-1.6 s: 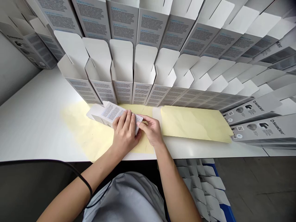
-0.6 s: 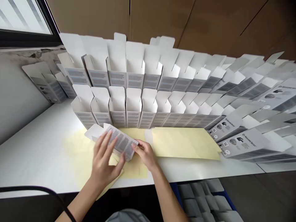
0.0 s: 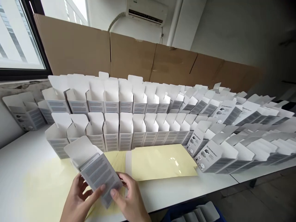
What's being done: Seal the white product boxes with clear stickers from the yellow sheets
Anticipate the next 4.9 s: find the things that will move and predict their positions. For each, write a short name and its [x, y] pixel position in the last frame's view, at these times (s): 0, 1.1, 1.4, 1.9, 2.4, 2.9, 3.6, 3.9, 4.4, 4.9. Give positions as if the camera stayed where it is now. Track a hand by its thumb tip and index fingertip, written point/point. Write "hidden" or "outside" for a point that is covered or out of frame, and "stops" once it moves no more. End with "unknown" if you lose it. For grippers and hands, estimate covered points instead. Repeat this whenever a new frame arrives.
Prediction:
white product box: [96, 175] [214, 103] [196, 91] [189, 90] [178, 101] [176, 101] stops
left hand: [103, 182]/[93, 169] [156, 143]/[157, 137] [169, 125]/[171, 120] [172, 122]/[173, 117] [172, 125]/[173, 126] [171, 126]/[172, 127] [171, 125]/[171, 124] [171, 125]/[172, 124] [171, 126]/[172, 125] [169, 135]/[168, 135]
right hand: [110, 194]/[112, 174] [202, 114]/[211, 103] [192, 101]/[196, 93] [188, 99]/[188, 92] [178, 107]/[177, 100] [175, 107]/[175, 100] [178, 102]/[176, 99] [176, 101]/[174, 98] [177, 102]/[177, 93] [184, 112]/[188, 104]

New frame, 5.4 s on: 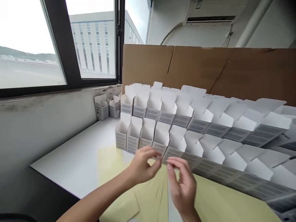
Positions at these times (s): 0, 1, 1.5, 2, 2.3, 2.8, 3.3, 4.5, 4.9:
white product box: [102, 108] [102, 108] [100, 111] [97, 115] [83, 125] [106, 162] [135, 175] [140, 172] [140, 172]
yellow sticker sheet: [224, 204] [224, 204] [224, 204] [224, 204] [224, 204] [224, 204] [224, 204] [224, 213] [219, 210]
left hand: [161, 158]/[164, 159] [97, 120]/[96, 119] unknown
right hand: [170, 167]/[168, 163] [104, 122]/[105, 119] [104, 122]/[106, 119] [102, 123]/[105, 122] [88, 137]/[97, 132] [108, 192]/[122, 171] [145, 209]/[158, 186] outside outside

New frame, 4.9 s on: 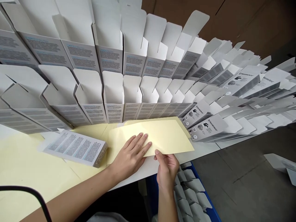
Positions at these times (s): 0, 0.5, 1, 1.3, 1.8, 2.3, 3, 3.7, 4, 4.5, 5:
yellow sticker sheet: [152, 137] [152, 139] [155, 139] [157, 139] [162, 140] [158, 140] [151, 134] stops
clear sticker: hidden hidden hidden hidden hidden [148, 125] [168, 149] [149, 150] [115, 150] [103, 147] [101, 148]
left hand: [143, 156]/[151, 143] [149, 163]/[153, 150] [157, 139]/[160, 137] [158, 139]/[160, 141] [155, 137]/[157, 143] [147, 128]/[150, 132] [163, 154]/[163, 153] [115, 158]/[118, 150] [102, 154]/[96, 138] stops
right hand: [157, 149]/[159, 148] [158, 141]/[164, 136] [161, 140]/[168, 133] [160, 141]/[171, 133] [160, 142]/[172, 133] [163, 139]/[168, 136] [174, 144]/[170, 151] [150, 149]/[150, 156] [118, 147]/[118, 154] [102, 146]/[106, 153] [101, 146]/[105, 153]

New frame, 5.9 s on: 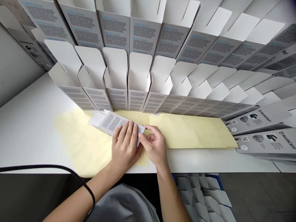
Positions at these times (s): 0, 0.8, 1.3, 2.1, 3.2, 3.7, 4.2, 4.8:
white product box: [119, 126] [118, 127] [119, 127] [118, 128] [119, 128] [119, 128] [125, 130] [129, 145]
left hand: [140, 140]/[139, 124] [141, 140]/[139, 124] [141, 140]/[139, 124] [141, 142]/[138, 127] [140, 142]/[138, 127] [141, 143]/[140, 126] [121, 143]/[97, 126] [149, 166]/[127, 139]
right hand: [139, 133]/[143, 126] [140, 135]/[141, 126] [138, 138]/[142, 127] [138, 139]/[141, 129] [140, 136]/[141, 129] [140, 134]/[140, 129] [146, 144]/[145, 134] [163, 169]/[162, 156]

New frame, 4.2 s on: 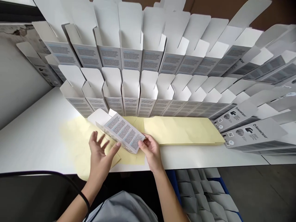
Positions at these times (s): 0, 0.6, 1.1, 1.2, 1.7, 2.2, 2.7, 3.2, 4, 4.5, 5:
white product box: [121, 131] [125, 142] [156, 138] [150, 132] [67, 89] [43, 48] [67, 65] [64, 67] [66, 66] [61, 66] [62, 66]
left hand: [118, 141]/[97, 129] [139, 156]/[122, 138] [159, 153]/[149, 126] [151, 147]/[143, 117] [56, 107]/[60, 80] [64, 92]/[71, 94] [62, 91]/[71, 91] [75, 98]/[69, 87] [81, 100]/[59, 85] [79, 99]/[63, 86] [77, 97]/[69, 88]
right hand: [139, 142]/[139, 134] [152, 159]/[151, 149] [165, 152]/[166, 133] [158, 144]/[158, 126] [75, 112]/[80, 78] [40, 73]/[57, 51] [61, 83]/[68, 64] [64, 83]/[68, 63] [70, 83]/[70, 60] [53, 55]/[43, 50] [53, 54]/[49, 56]

